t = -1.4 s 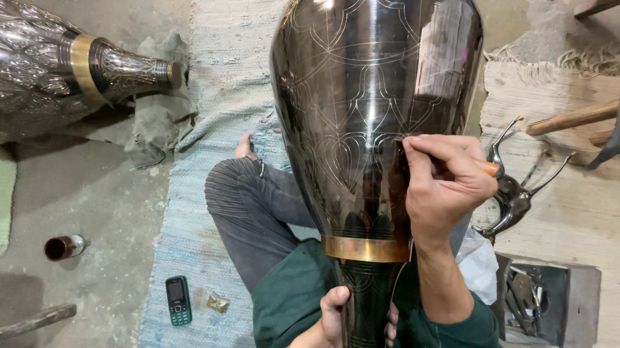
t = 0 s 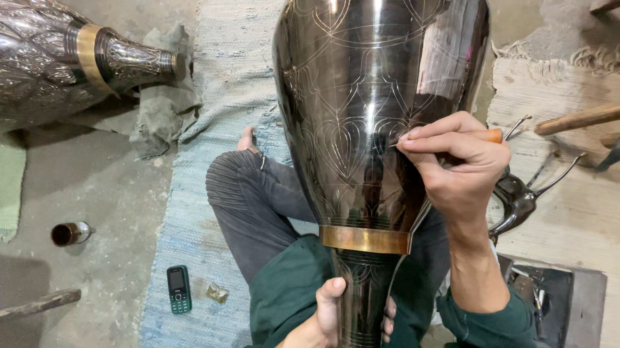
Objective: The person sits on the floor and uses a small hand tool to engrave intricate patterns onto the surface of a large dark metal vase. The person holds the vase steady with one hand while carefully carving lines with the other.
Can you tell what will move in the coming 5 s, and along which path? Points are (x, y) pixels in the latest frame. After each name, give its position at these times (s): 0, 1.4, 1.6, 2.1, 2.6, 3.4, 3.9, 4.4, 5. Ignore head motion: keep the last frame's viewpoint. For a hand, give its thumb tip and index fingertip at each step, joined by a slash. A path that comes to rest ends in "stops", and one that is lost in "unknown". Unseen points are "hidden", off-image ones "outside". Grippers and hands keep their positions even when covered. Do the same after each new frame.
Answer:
orange-handled engraving tool: (450, 140) (457, 145) (458, 145) (456, 154) (490, 124) (485, 121) (482, 122) (483, 130) (484, 141)
right hand: (404, 138)/(408, 142) (412, 150)/(416, 153) (413, 151)/(418, 154) (418, 161)/(419, 167) (444, 128)/(454, 131) (436, 125)/(446, 131) (434, 124)/(443, 128) (438, 127)/(447, 134) (440, 134)/(449, 142)

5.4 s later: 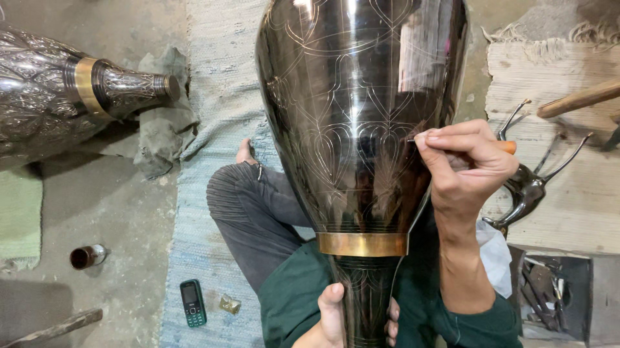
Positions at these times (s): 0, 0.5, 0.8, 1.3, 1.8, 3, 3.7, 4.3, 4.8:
orange-handled engraving tool: (463, 144) (461, 156) (461, 162) (461, 170) (454, 178) (447, 185) (509, 195) (511, 195) (457, 153)
left hand: (335, 281)/(392, 296) (336, 280)/(391, 292) (336, 282)/(392, 292) (337, 282)/(393, 291) (338, 281)/(392, 288) (339, 280)/(396, 291) (351, 307)/(397, 297) (329, 299)/(402, 277) (340, 289)/(397, 276)
right hand: (420, 137)/(428, 145) (420, 146)/(431, 153) (421, 148)/(432, 155) (419, 155)/(428, 165) (413, 163)/(423, 172) (405, 173)/(416, 179) (483, 187)/(492, 192) (488, 186)/(496, 185) (416, 144)/(427, 138)

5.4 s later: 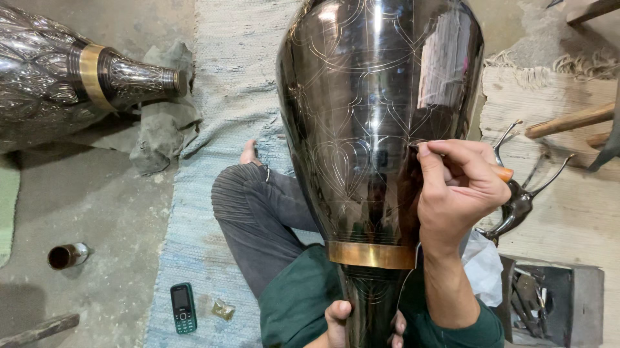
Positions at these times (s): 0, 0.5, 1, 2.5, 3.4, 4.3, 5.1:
orange-handled engraving tool: (462, 160) (456, 160) (454, 160) (451, 163) (457, 170) (461, 168) (468, 122)
left hand: (347, 299)/(394, 292) (345, 299)/(395, 293) (345, 298)/(392, 294) (339, 298)/(390, 314) (339, 297)/(395, 290) (340, 296)/(398, 285) (342, 297)/(400, 285)
right hand: (422, 144)/(429, 145) (415, 146)/(419, 149) (410, 150)/(414, 153) (409, 161)/(412, 164) (414, 168)/(418, 171) (418, 170)/(426, 171) (424, 131)/(428, 134)

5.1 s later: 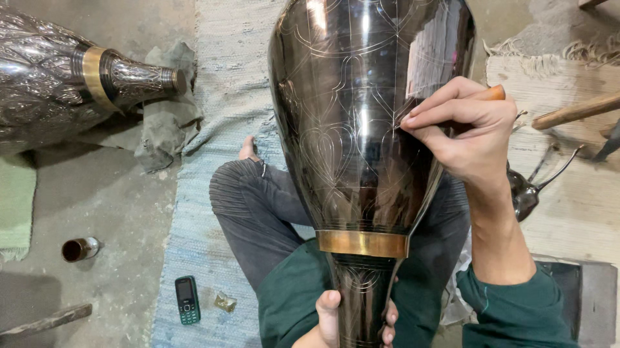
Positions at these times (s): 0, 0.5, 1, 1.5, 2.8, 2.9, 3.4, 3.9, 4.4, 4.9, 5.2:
orange-handled engraving tool: (451, 108) (458, 118) (460, 135) (458, 147) (446, 183) (445, 184) (443, 190) (449, 186) (448, 168) (444, 157) (442, 158)
left hand: (334, 288)/(394, 277) (334, 288)/(394, 276) (334, 287)/(393, 277) (334, 288)/(391, 279) (334, 287)/(390, 284) (335, 286)/(386, 288) (335, 286)/(388, 289) (341, 283)/(377, 270) (360, 154)/(350, 101) (341, 86)/(332, 37) (340, 87)/(331, 37)
right hand: (409, 120)/(412, 122) (411, 122)/(416, 127) (413, 131)/(418, 138) (412, 139)/(419, 147) (402, 167)/(410, 174) (401, 169)/(408, 174) (399, 174)/(406, 180) (406, 177)/(416, 182) (410, 159)/(417, 163) (407, 148)/(414, 145) (405, 144)/(413, 143)

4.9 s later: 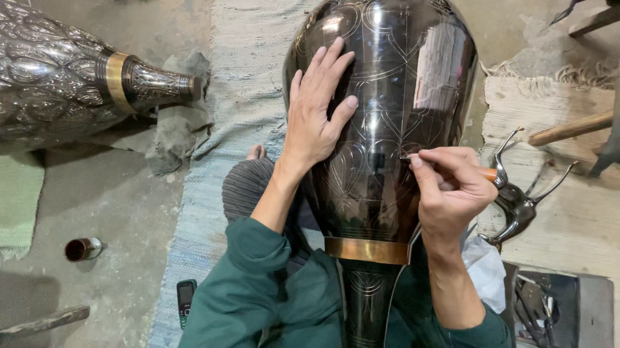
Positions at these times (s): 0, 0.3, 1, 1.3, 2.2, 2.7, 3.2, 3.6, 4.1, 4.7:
orange-handled engraving tool: (450, 166) (448, 167) (444, 166) (441, 166) (436, 166) (439, 164) (437, 169) (436, 169) (437, 172) (441, 182)
right hand: (415, 157)/(423, 154) (414, 153)/(422, 152) (409, 153)/(413, 155) (404, 153)/(409, 154) (397, 158)/(402, 159) (400, 159)/(404, 161) (397, 163)/(402, 164) (398, 163)/(403, 164) (401, 170)/(403, 172) (402, 181)/(408, 183)

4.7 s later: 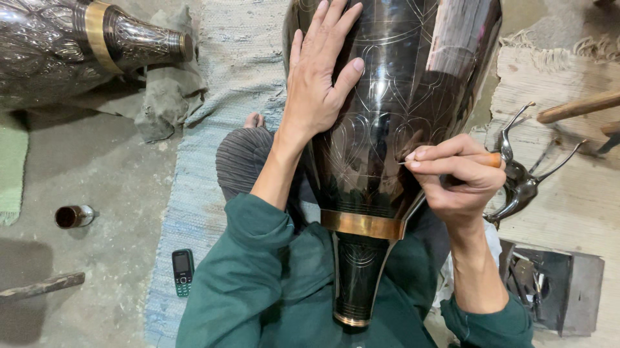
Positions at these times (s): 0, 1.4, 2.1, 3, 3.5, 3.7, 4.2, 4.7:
orange-handled engraving tool: (451, 160) (464, 120) (467, 132) (460, 154) (457, 161) (456, 164) (446, 177) (444, 156)
right hand: (409, 159)/(415, 161) (421, 123)/(427, 126) (421, 128)/(427, 134) (421, 140)/(428, 145) (418, 145)/(425, 152) (416, 149)/(423, 155) (408, 161)/(414, 168) (411, 144)/(421, 139)

